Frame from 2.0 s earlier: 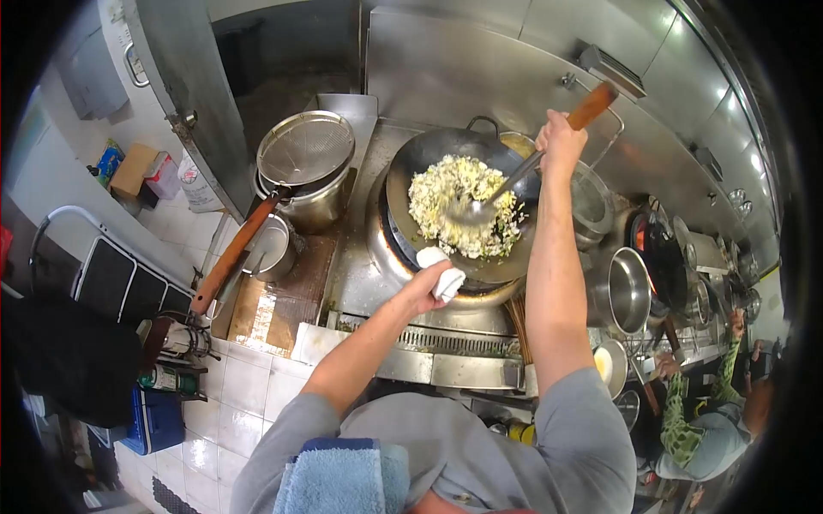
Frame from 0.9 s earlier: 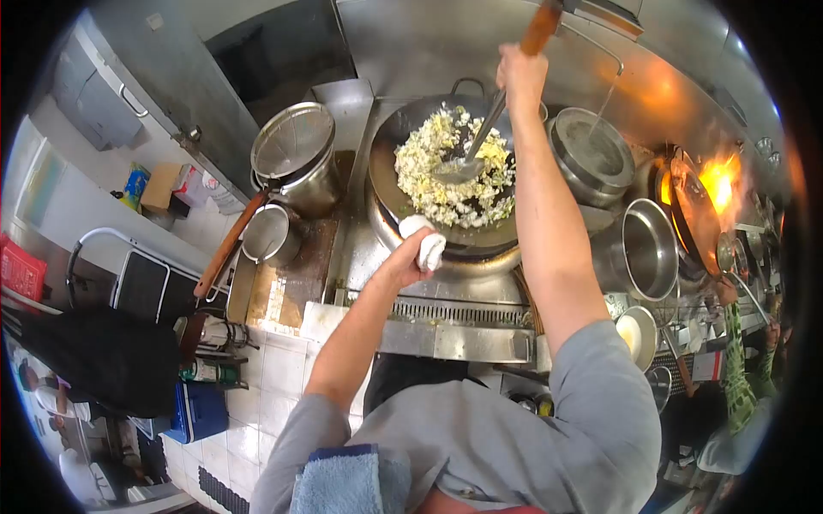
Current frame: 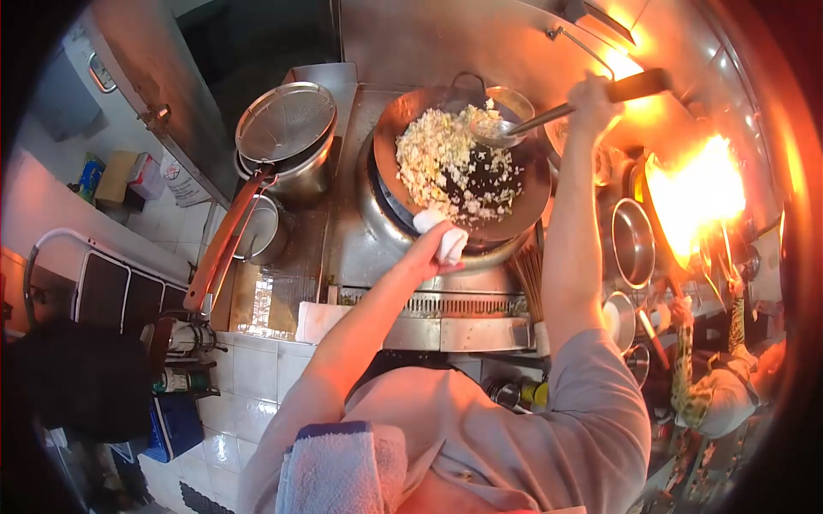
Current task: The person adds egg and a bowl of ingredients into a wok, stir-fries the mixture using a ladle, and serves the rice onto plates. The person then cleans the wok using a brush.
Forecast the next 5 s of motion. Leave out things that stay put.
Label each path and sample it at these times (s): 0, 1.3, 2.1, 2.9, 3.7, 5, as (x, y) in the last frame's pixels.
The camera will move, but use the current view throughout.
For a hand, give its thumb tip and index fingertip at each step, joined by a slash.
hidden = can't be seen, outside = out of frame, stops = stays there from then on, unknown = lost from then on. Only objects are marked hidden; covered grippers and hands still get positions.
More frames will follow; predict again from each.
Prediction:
large black wok: (460, 167) (475, 197) (489, 172) (464, 160) (480, 184) (464, 167)
metal ladle with wooden handle: (556, 113) (582, 101) (555, 124) (537, 137) (563, 168) (548, 116)
folded white cloth: (445, 236) (457, 279) (442, 238) (446, 237) (465, 253) (447, 239)
left hand: (453, 224)/(459, 232) (462, 261)/(465, 261) (450, 225)/(453, 235) (451, 229)/(458, 236) (470, 250)/(476, 254) (454, 230)/(458, 234)
right hand: (576, 76)/(583, 92) (627, 33)/(626, 48) (565, 82)/(563, 96) (556, 102)/(555, 122) (569, 110)/(574, 129) (564, 69)/(571, 85)

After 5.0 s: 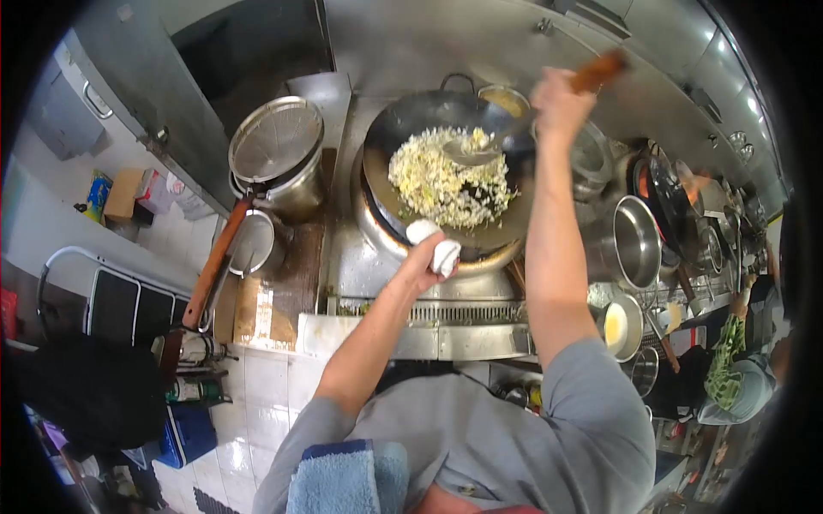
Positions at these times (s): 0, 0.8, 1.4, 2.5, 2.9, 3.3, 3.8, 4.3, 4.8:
large black wok: (453, 173) (453, 168) (454, 169) (463, 224) (456, 213) (454, 174) stops
metal ladle with wooden handle: (530, 116) (544, 171) (528, 125) (574, 148) (560, 107) (537, 153) (552, 120) (537, 127) (510, 116)
folded white cloth: (438, 248) (436, 248) (436, 248) (450, 337) (447, 308) (436, 244) stops
left hand: (445, 239)/(449, 243) (444, 237)/(447, 242) (444, 238)/(449, 243) (456, 298)/(462, 301) (449, 282)/(454, 281) (442, 232)/(445, 236) (442, 237)/(445, 241) stops
right hand: (543, 63)/(552, 80) (551, 115)/(561, 145) (551, 75)/(559, 92) (590, 96)/(598, 120) (604, 22)/(607, 38) (551, 93)/(563, 115) (563, 74)/(575, 94) (548, 76)/(561, 96) (527, 55)/(538, 68)

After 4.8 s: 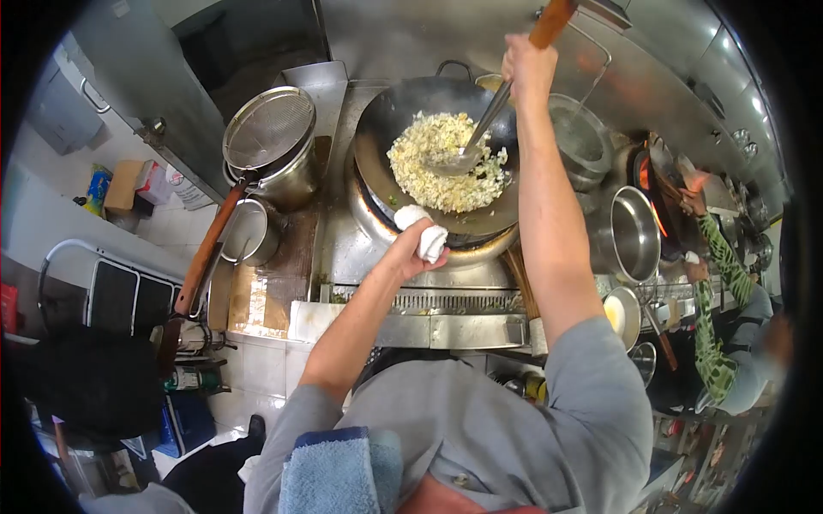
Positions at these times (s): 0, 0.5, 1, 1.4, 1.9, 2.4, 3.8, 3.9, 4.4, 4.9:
large black wok: (444, 158) (434, 164) (430, 180) (453, 174) (441, 193) (447, 161) (452, 182) (445, 199) (438, 159) (440, 160)
metal ladle with wooden handle: (499, 100) (489, 96) (530, 163) (525, 171) (513, 103) (525, 139) (493, 115) (519, 79) (516, 145) (514, 132)
folded white cloth: (426, 234) (425, 231) (431, 270) (436, 248) (429, 295) (429, 235) (438, 264) (430, 297) (431, 234) (430, 234)
left hand: (431, 226)/(438, 233) (431, 220)/(435, 223) (436, 252)/(443, 253) (438, 252)/(442, 252) (434, 272)/(440, 274) (435, 221)/(441, 226) (440, 254)/(445, 256) (436, 268)/(441, 266) (436, 221)/(441, 223) (438, 219)/(440, 222)
right hand: (515, 39)/(527, 51) (511, 40)/(504, 39) (544, 74)/(555, 90) (536, 100)/(542, 124) (539, 39)/(538, 57) (520, 79)/(532, 99) (505, 55)/(506, 72) (538, 6)/(537, 25) (525, 83)/(540, 99) (523, 54)/(538, 73)

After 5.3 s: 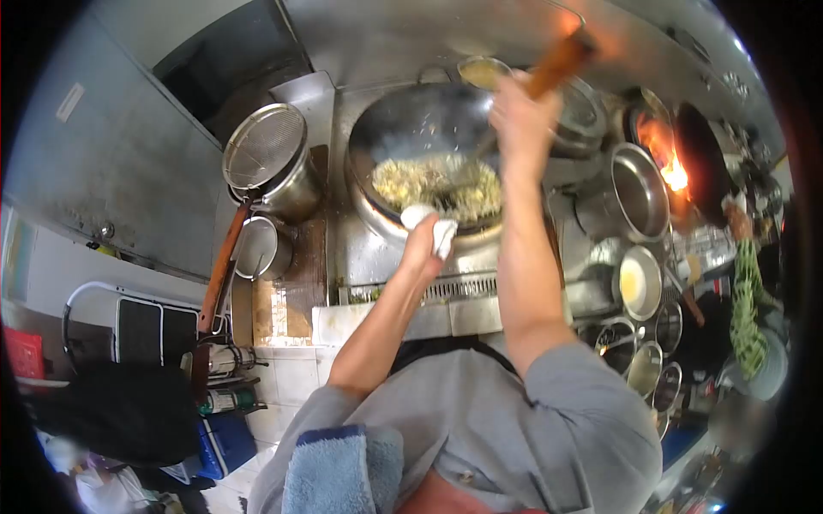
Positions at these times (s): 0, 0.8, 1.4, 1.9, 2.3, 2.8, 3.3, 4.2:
large black wok: (437, 157) (430, 153) (434, 157) (432, 156) (436, 147) (442, 176) (445, 160) (438, 144)
metal ladle with wooden handle: (504, 126) (469, 117) (471, 89) (472, 96) (503, 66) (534, 86) (487, 108) (508, 99)
folded white cloth: (435, 229) (434, 223) (436, 225) (438, 227) (435, 228) (450, 287) (446, 240) (438, 220)
left hand: (438, 226)/(443, 229) (436, 208)/(440, 211) (443, 213)/(446, 215) (442, 213)/(445, 213) (441, 216)/(445, 219) (447, 255)/(450, 252) (447, 232)/(451, 234) (442, 208)/(446, 210)
right hand: (506, 54)/(517, 73) (485, 36)/(493, 44) (472, 2)/(477, 10) (487, 48)/(508, 65) (513, 7)/(522, 23) (538, 30)/(549, 45) (500, 51)/(500, 65) (510, 41)/(524, 51)

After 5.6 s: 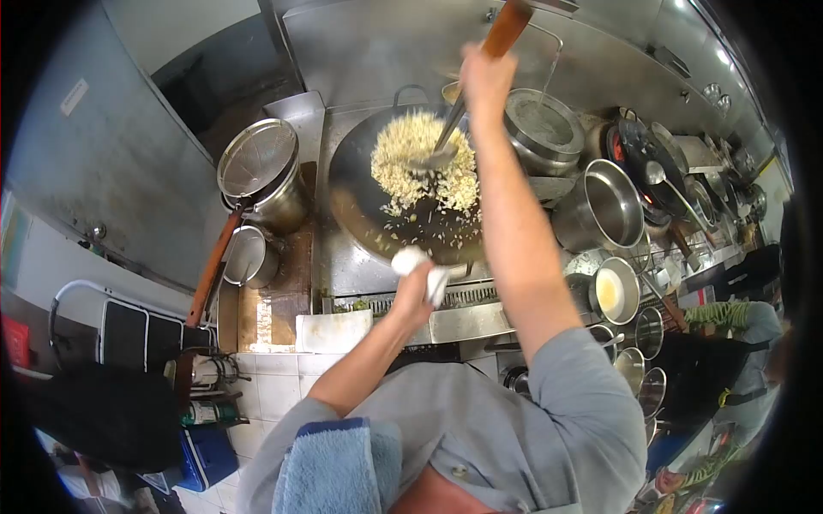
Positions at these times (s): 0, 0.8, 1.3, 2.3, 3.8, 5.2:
large black wok: (422, 185) (416, 164) (416, 162) (412, 192) (443, 201) (430, 178)
metal ladle with wooden handle: (459, 107) (476, 85) (465, 121) (479, 85) (549, 215) (478, 222)
folded white cloth: (427, 274) (411, 233) (413, 233) (420, 294) (405, 276) (432, 253)
left hand: (426, 259)/(430, 260) (415, 218)/(419, 223) (417, 223)/(422, 225) (423, 264)/(428, 262) (408, 252)/(413, 256) (433, 246)/(436, 247)
right hand: (476, 44)/(475, 57) (477, 36)/(487, 44) (470, 72)/(486, 90) (490, 36)/(502, 47) (558, 206)/(549, 221) (505, 280)/(502, 234)

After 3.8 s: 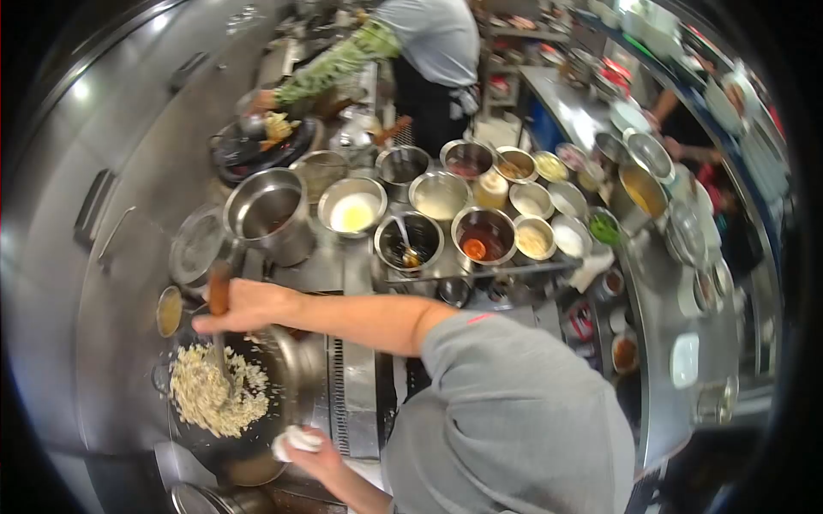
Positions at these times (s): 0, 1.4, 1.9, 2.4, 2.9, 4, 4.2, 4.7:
large black wok: (231, 398) (215, 399) (218, 396) (221, 414) (199, 420) (199, 392) (203, 388) (216, 397)
metal ladle with wooden handle: (220, 337) (245, 378) (247, 365) (212, 370) (222, 375) (226, 359) (261, 357) (251, 373)
folded white cloth: (296, 442) (278, 414) (297, 418) (302, 431) (268, 440) (263, 424) (267, 417) (292, 421)
left hand: (274, 436)/(278, 433) (273, 412)/(274, 409) (283, 416)/(287, 410) (274, 422)/(275, 419) (244, 435)/(257, 427) (247, 415)/(258, 413) (253, 409)/(259, 404) (279, 419)/(281, 416)
right hand: (207, 334)/(231, 331) (294, 366)/(254, 360) (300, 352)/(260, 352) (252, 359)/(248, 365) (250, 365)/(246, 367) (258, 364)/(262, 365) (290, 354)/(292, 355) (292, 369)/(294, 370)

